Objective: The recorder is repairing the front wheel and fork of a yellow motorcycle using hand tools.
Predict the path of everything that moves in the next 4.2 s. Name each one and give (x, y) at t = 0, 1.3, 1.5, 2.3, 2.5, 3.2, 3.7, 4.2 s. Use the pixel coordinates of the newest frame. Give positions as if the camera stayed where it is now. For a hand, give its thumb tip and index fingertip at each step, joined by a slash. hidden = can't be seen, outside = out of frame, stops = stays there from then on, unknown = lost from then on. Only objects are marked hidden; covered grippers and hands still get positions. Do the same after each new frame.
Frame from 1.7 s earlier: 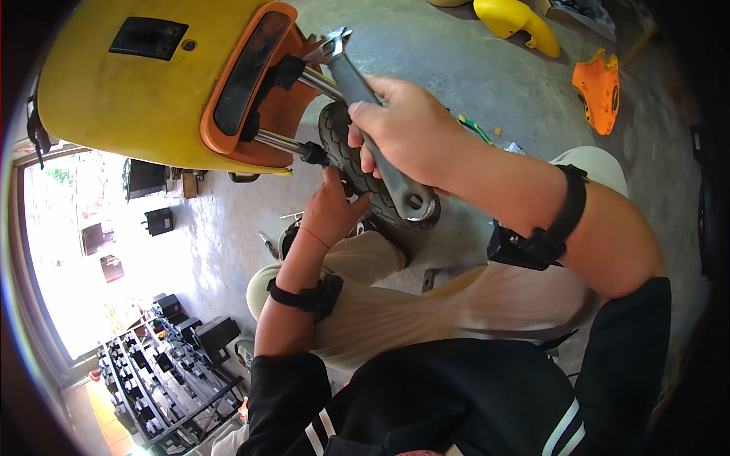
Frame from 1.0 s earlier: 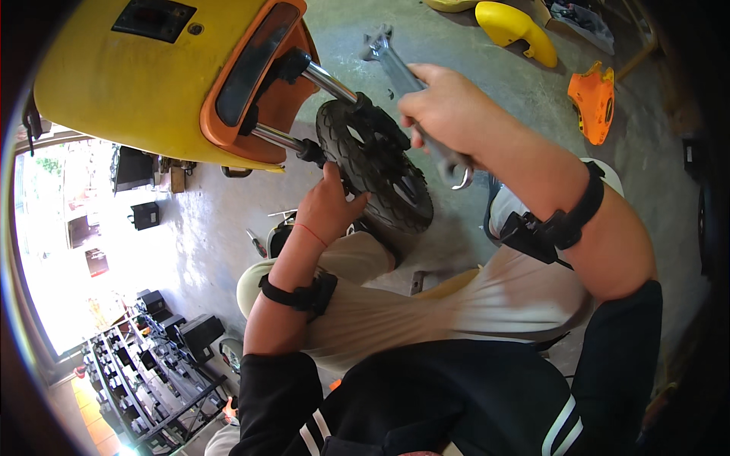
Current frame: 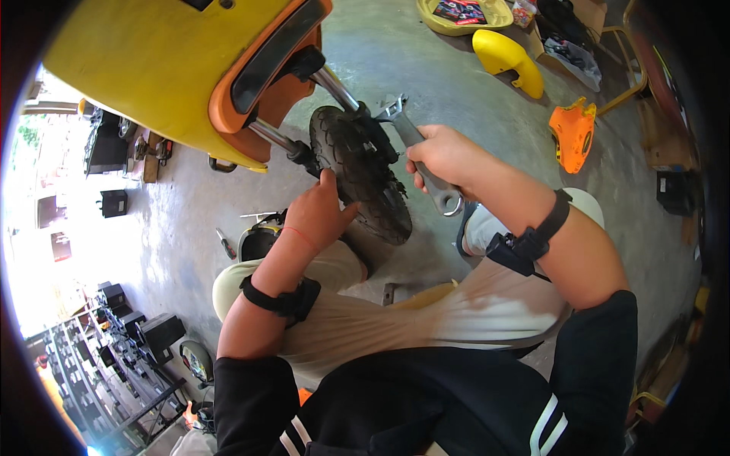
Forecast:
large adjustable wrench: (420, 155) (443, 146) (450, 150) (463, 76) (483, 39) (446, 130) (415, 126) (401, 133)
left hand: (354, 207)/(329, 186) (354, 201)/(331, 183) (357, 205)/(345, 187) (348, 208)/(348, 198) (342, 200)/(338, 201) (340, 191)/(325, 187) stops
right hand: (410, 150)/(408, 151) (441, 155)/(438, 154) (453, 151)/(450, 151) (468, 105)/(470, 69) (467, 73)/(469, 53) (409, 97)/(425, 109) (397, 104)/(395, 123) (389, 109)/(387, 129)

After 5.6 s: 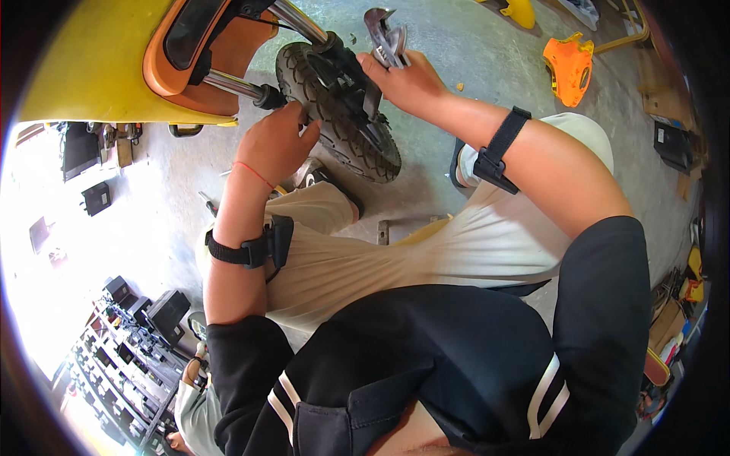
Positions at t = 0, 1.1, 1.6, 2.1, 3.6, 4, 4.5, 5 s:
large adjustable wrench: (380, 68) (397, 79) (410, 114) (412, 70) (449, 111) (437, 124) (438, 120) (429, 66)
left hand: (315, 124)/(298, 123) (317, 128)/(304, 122) (310, 128)/(300, 120) (311, 126)/(298, 116) (332, 122)/(332, 107) (312, 127)/(298, 112) (317, 121)/(299, 116) (323, 118)/(307, 109)
right hand: (363, 59)/(377, 71) (380, 77)/(389, 85) (390, 117)/(407, 118) (395, 55)/(416, 80) (419, 83)/(423, 91) (411, 109)/(415, 113) (407, 106)/(411, 107) (418, 45)/(420, 54)

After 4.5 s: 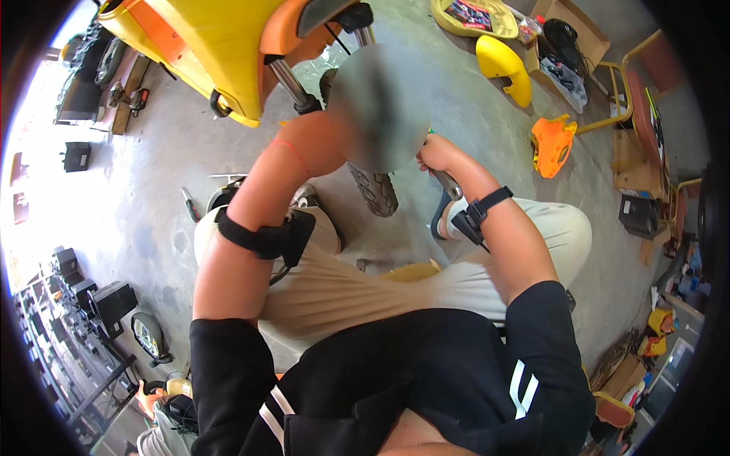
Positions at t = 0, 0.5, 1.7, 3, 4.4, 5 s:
large adjustable wrench: (438, 171) (450, 121) hidden hidden hidden (418, 127)
left hand: (356, 138)/(337, 131) (361, 138)/(346, 127) (354, 139)/(342, 124) (359, 142)/(345, 124) (373, 150)/(369, 143) (338, 150)/(332, 153)
right hand: (415, 154)/(417, 155) (446, 102)/(444, 109) (402, 96)/(404, 117) (396, 120)/(400, 139) (425, 104)/(426, 90) (414, 102)/(416, 121)

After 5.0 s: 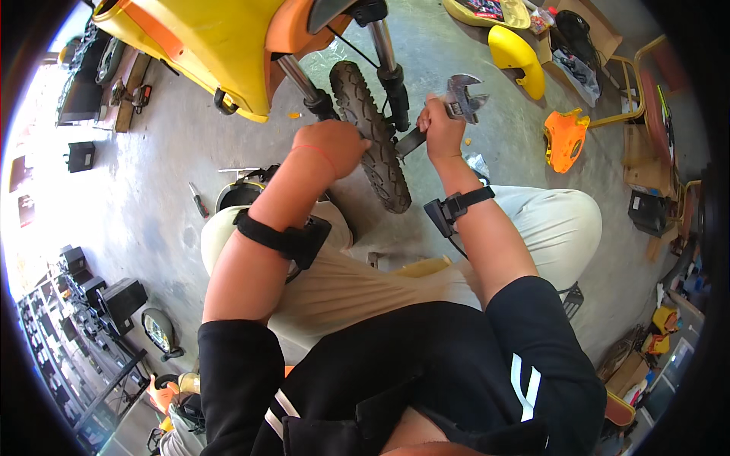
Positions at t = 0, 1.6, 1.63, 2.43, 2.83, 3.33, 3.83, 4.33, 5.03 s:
large adjustable wrench: (433, 123) (429, 162) (428, 162) (429, 166) (438, 174) (424, 178) stops
left hand: (351, 147)/(345, 149) (288, 80)/(270, 88) (287, 80)/(269, 88) (296, 75)/(279, 80) (315, 104)/(307, 99) (328, 112)/(318, 103) (317, 122)/(304, 109) (338, 106)/(326, 98) (313, 116)/(301, 103)
right hand: (429, 96)/(432, 117) (397, 137)/(404, 146) (393, 138)/(402, 147) (390, 142)/(408, 142) (421, 161)/(421, 161) (408, 168)/(408, 167) (421, 174)/(418, 171) (417, 177)/(413, 175) (395, 160)/(405, 159)

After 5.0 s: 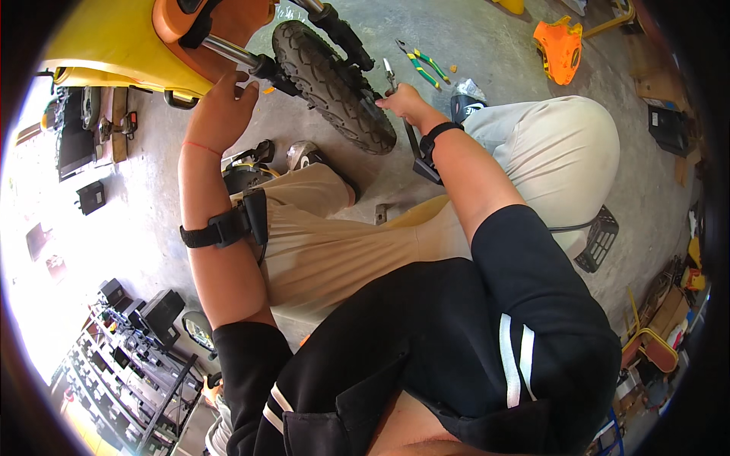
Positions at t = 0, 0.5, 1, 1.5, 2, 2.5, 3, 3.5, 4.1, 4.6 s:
large adjustable wrench: (403, 109) (406, 109) (421, 90) (430, 100) hidden hidden hidden (413, 124) stops
black-handled screwdriver: (201, 198) (201, 198) (201, 198) (201, 198) (201, 198) (209, 195) (209, 206) (147, 254) (406, 2) (406, 108)
left hand: (254, 81)/(245, 74) (256, 83)/(247, 75) (268, 74)/(256, 65) (104, 211)/(113, 192) (228, 226)/(224, 229) (218, 198)/(221, 199) (223, 204)/(220, 205) (144, 284)/(149, 259) (402, 36)/(373, 25) (293, 27)/(288, 20)
right hand: (376, 104)/(388, 101) (382, 102)/(391, 104) (423, 94)/(420, 96) (426, 107)/(432, 98) (419, 120)/(423, 109) (446, 119)/(453, 112) (448, 114)/(454, 108) (437, 13)/(433, 20) outside/(411, 6) (411, 123)/(426, 128)

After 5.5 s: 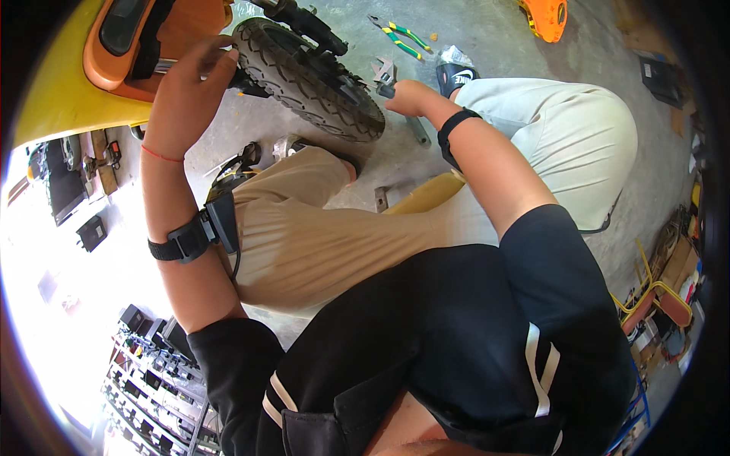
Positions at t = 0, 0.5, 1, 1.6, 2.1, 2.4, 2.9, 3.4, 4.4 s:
black-handled screwdriver: (384, 90) (376, 87) (377, 67) (370, 93) (371, 93) (372, 91) (376, 93) (405, 88) (387, 102)
left hand: (232, 56)/(230, 43) (225, 49)/(222, 39) (247, 26)/(250, 14) (229, 37)/(226, 27) (270, 59)/(245, 31) (269, 62)/(245, 34) (266, 51)/(248, 27) (266, 42)/(255, 25) (267, 43)/(255, 26)
right hand: (390, 103)/(401, 101) (386, 102)/(389, 99) (387, 77)/(388, 72) (373, 110)/(381, 103) (375, 110)/(378, 101) (374, 106)/(377, 98) (379, 108)/(386, 105) (395, 107)/(399, 108) (376, 110)/(381, 112)

